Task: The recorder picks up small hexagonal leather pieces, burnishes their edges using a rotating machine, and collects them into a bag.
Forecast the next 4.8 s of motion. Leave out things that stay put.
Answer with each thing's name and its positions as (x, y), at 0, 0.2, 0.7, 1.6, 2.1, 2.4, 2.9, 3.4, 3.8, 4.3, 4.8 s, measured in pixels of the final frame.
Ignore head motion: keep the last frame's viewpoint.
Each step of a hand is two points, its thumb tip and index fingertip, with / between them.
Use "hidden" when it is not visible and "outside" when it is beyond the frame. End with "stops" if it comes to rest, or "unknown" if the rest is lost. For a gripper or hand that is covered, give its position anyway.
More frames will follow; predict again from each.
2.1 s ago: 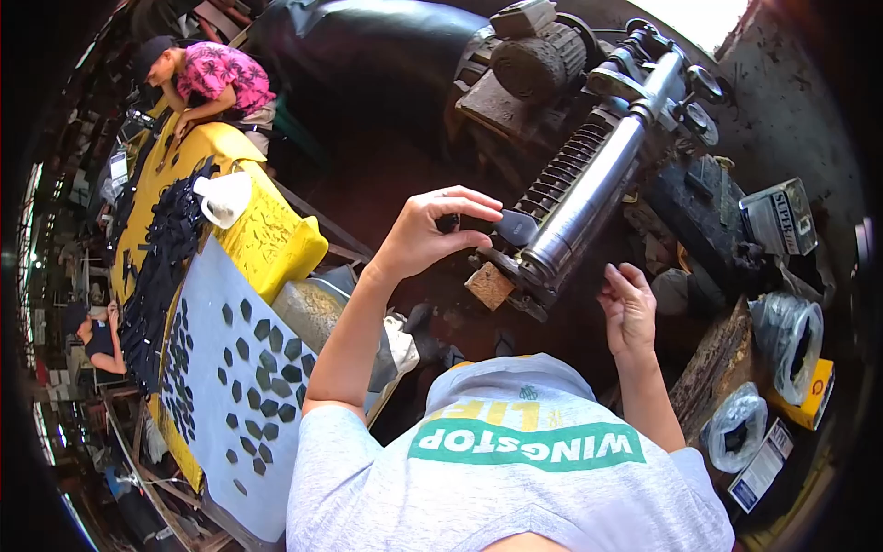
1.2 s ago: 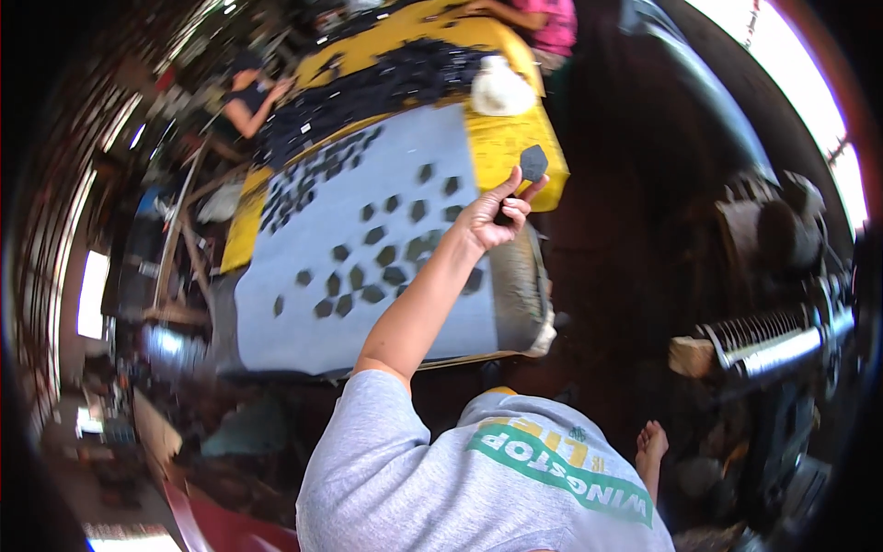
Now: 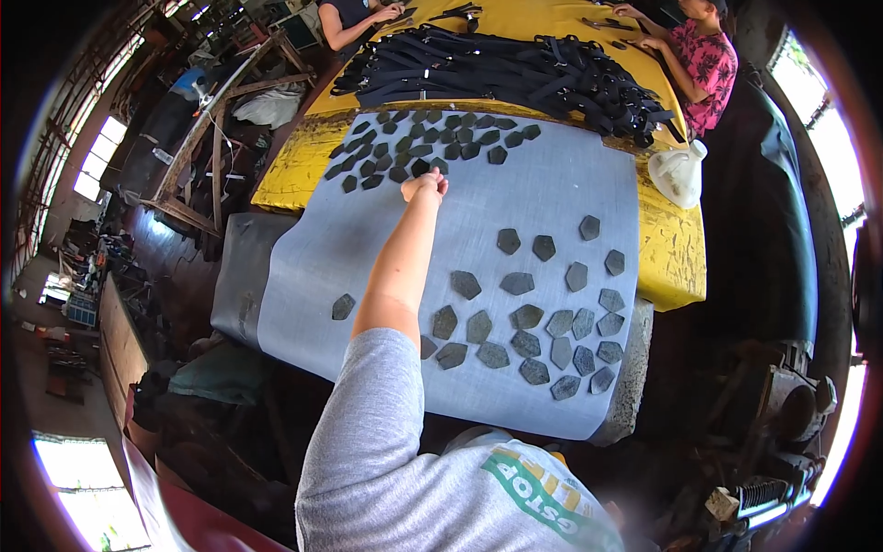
black pentagonal leather piece: hidden hidden hidden (733, 489) (721, 546) (733, 530) (753, 506) (785, 432) (774, 523) (767, 545) outside
stack of black leather pieces: (468, 214) (472, 214) (481, 214) (711, 466) (751, 476) (760, 467) (756, 472) (756, 421) (740, 517) (738, 537) (758, 526)
left hand: (438, 168)/(435, 174) (442, 170)/(438, 173) (483, 180)/(487, 190) (727, 462)/(733, 454) (770, 466)/(754, 477) (758, 485)/(766, 476) (741, 492)/(754, 493) (787, 408)/(779, 412) (775, 496)/(761, 514) (768, 524)/(756, 534) (776, 520)/(772, 521)
right hand: (609, 506)/(610, 501) (608, 507)/(610, 503) (630, 486)/(632, 482) (709, 493)/(714, 491) outside/(716, 550) (724, 534)/(726, 527) (715, 549)/(718, 544) (725, 551)/outside (734, 533)/(745, 539) (740, 546)/outside outside

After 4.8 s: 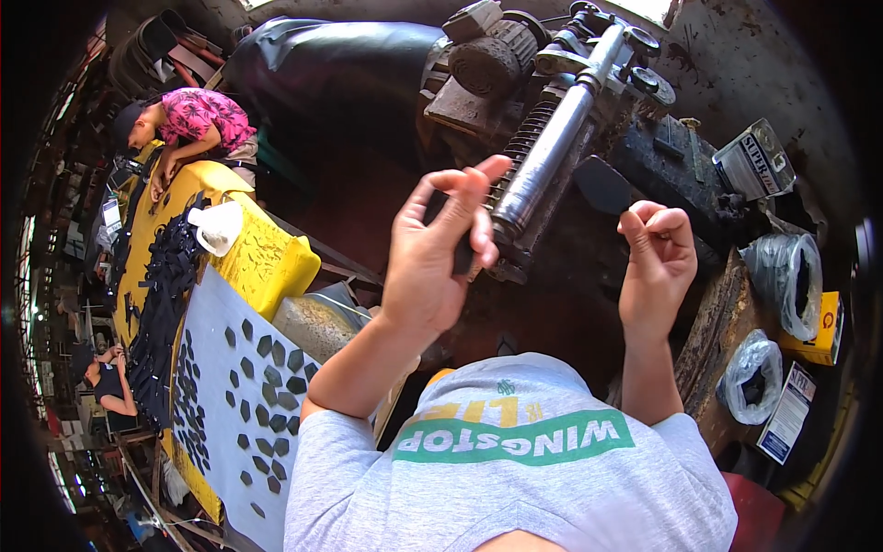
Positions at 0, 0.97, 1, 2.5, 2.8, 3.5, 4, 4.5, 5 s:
black pentagonal leather piece: (603, 186) (481, 199) (480, 200) (208, 392) (210, 393) (201, 399) (201, 399) hidden hidden
black pentagonal leather piece: hidden hidden hidden hidden hidden hidden (278, 331) (539, 242) (534, 223)
stack of black leather pieces: (453, 232) (424, 193) (424, 193) hidden hidden (225, 398) (276, 348) (361, 271) (409, 210)
left hand: (460, 178)/(478, 178) (463, 209)/(473, 185) (463, 209)/(473, 187) (210, 395)/(212, 397) (214, 394)/(214, 395) (208, 394)/(214, 388) (260, 333)/(268, 305) (338, 237)/(362, 223) (454, 208)/(455, 182)
right hand: (628, 222)/(647, 230) (600, 246)/(609, 242) (601, 250)/(611, 246) (537, 321)/(535, 316) (538, 327)/(536, 321) (449, 322)/(451, 315) (303, 343)/(306, 332) (560, 253)/(559, 233) (552, 228)/(548, 216)

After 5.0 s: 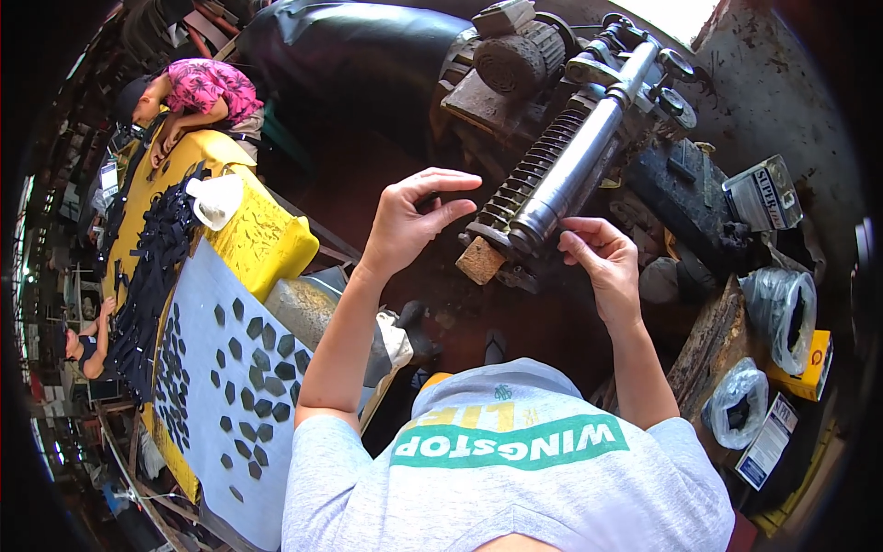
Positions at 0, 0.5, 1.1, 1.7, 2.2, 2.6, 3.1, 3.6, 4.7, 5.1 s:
black pentagonal leather piece: (550, 232) (494, 209) (407, 189) (450, 229) (589, 224) (576, 250) (503, 213) (454, 174) (155, 452) (166, 485)
stack of black leather pieces: (426, 204) (453, 194) (379, 263) (392, 330) (414, 296) (396, 194) (444, 192) (392, 181) (202, 432) (207, 462)
left hand: (473, 208)/(477, 181) (485, 220)/(505, 191) (366, 199)/(387, 214) (388, 260)/(432, 266) (439, 254)/(450, 251) (443, 181)/(445, 168) (483, 216)/(499, 188) (434, 196)/(438, 180) (185, 425)/(187, 424) (193, 459)/(193, 458)
right hand: (568, 239)/(565, 226) (609, 242)/(608, 232) (514, 276)/(506, 278) (443, 292)/(439, 290) (595, 280)/(625, 276) (607, 268)/(612, 257) (603, 249)/(612, 242) (603, 277)/(611, 270) (550, 307)/(549, 308) (561, 306)/(561, 306)

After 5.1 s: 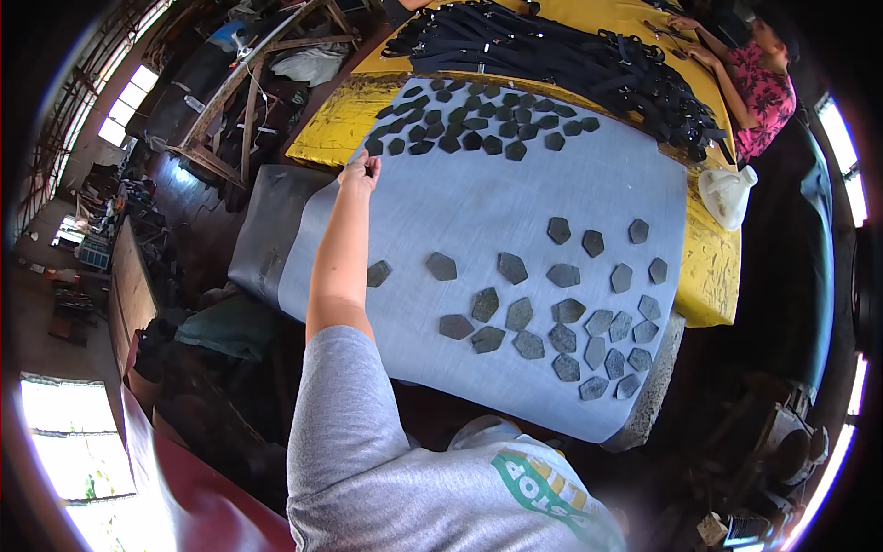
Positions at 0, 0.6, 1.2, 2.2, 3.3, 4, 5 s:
black pentagonal leather piece: (357, 160) (366, 153) (385, 144) stops
black pentagonal leather piece: hidden hidden hidden hidden outside (733, 529) (759, 528)
stack of black leather pieces: (368, 171) (362, 174) (355, 177) (405, 153) (743, 481) (750, 502) (729, 539)
left hand: (364, 148)/(366, 149) (351, 160)/(351, 162) (356, 161)/(357, 163) (403, 133)/(419, 133) (765, 475)/(770, 467) (735, 521)/(746, 523) (766, 522)/(753, 531)
right hand: (619, 513)/(618, 512) (626, 520)/(625, 519) (625, 515)/(624, 514) (641, 497)/(643, 495) outside outside outside

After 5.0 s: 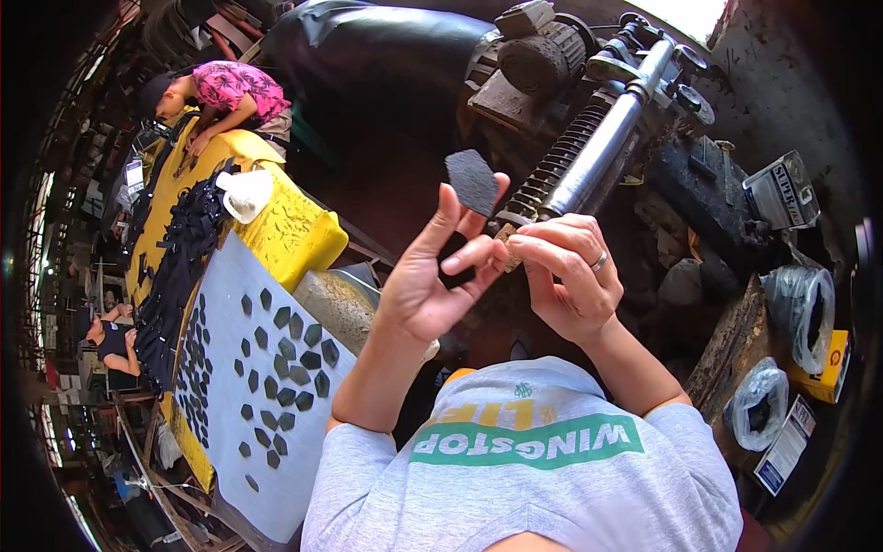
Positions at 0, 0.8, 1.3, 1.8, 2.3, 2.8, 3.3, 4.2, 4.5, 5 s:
black pentagonal leather piece: (470, 181) (588, 197) (614, 235) (536, 188) (512, 182) (235, 264) (190, 377) (217, 417) (217, 418) (201, 422)
stack of black leather pieces: (457, 262) (538, 276) (442, 182) (468, 182) (454, 183) (285, 286) (221, 392) hidden hidden hidden
left hand: (434, 184)/(493, 183) (543, 197)/(582, 199) (476, 152)/(473, 133) (509, 204)/(521, 174) (493, 199)/(502, 184) (267, 255)/(279, 250) (203, 380)/(208, 379) (224, 419)/(224, 418) (226, 421)/(226, 418) (195, 418)/(207, 411)
right hand: (530, 253)/(524, 242) (598, 246)/(606, 250) (643, 245)/(649, 240) (609, 237)/(616, 232) (629, 263)/(636, 260) (589, 298)/(589, 294) (580, 299)/(578, 299) (560, 313)/(558, 308) (565, 318)/(562, 313) (551, 319)/(545, 313)

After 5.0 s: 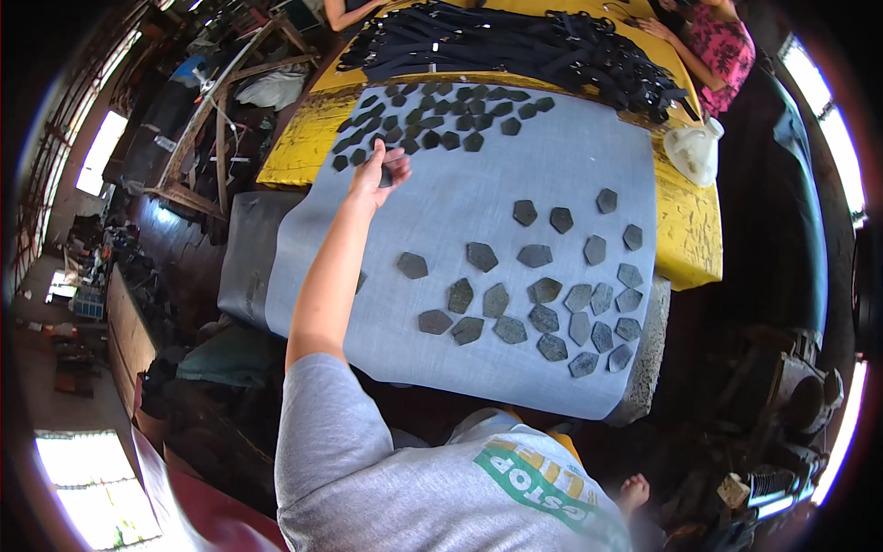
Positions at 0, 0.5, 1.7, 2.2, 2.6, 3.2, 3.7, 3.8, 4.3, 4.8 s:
black pentagonal leather piece: (414, 174) (478, 197) hidden hidden hidden hidden hidden hidden hidden hidden
black pentagonal leather piece: (385, 175) (668, 312) (734, 510) (756, 479) (789, 433) (775, 504) (768, 521) (763, 531) (725, 515) (755, 480)
left hand: (383, 141)/(401, 154) (670, 257)/(708, 266) (765, 469)/(777, 468) (754, 474)/(765, 477) (782, 434)/(787, 427) (781, 492)/(773, 494) (773, 515)/(772, 506) (774, 516)/(776, 503) (778, 461)/(790, 449) (752, 470)/(767, 472)
right hand: (637, 480)/(641, 472) (676, 366)/(681, 354) (735, 523)/(737, 518) (719, 537)/(721, 532) (730, 541)/(732, 542) (754, 522)/(760, 533) (752, 538)/(754, 548) (750, 547)/outside (719, 534)/(720, 533) (717, 526)/(717, 526)

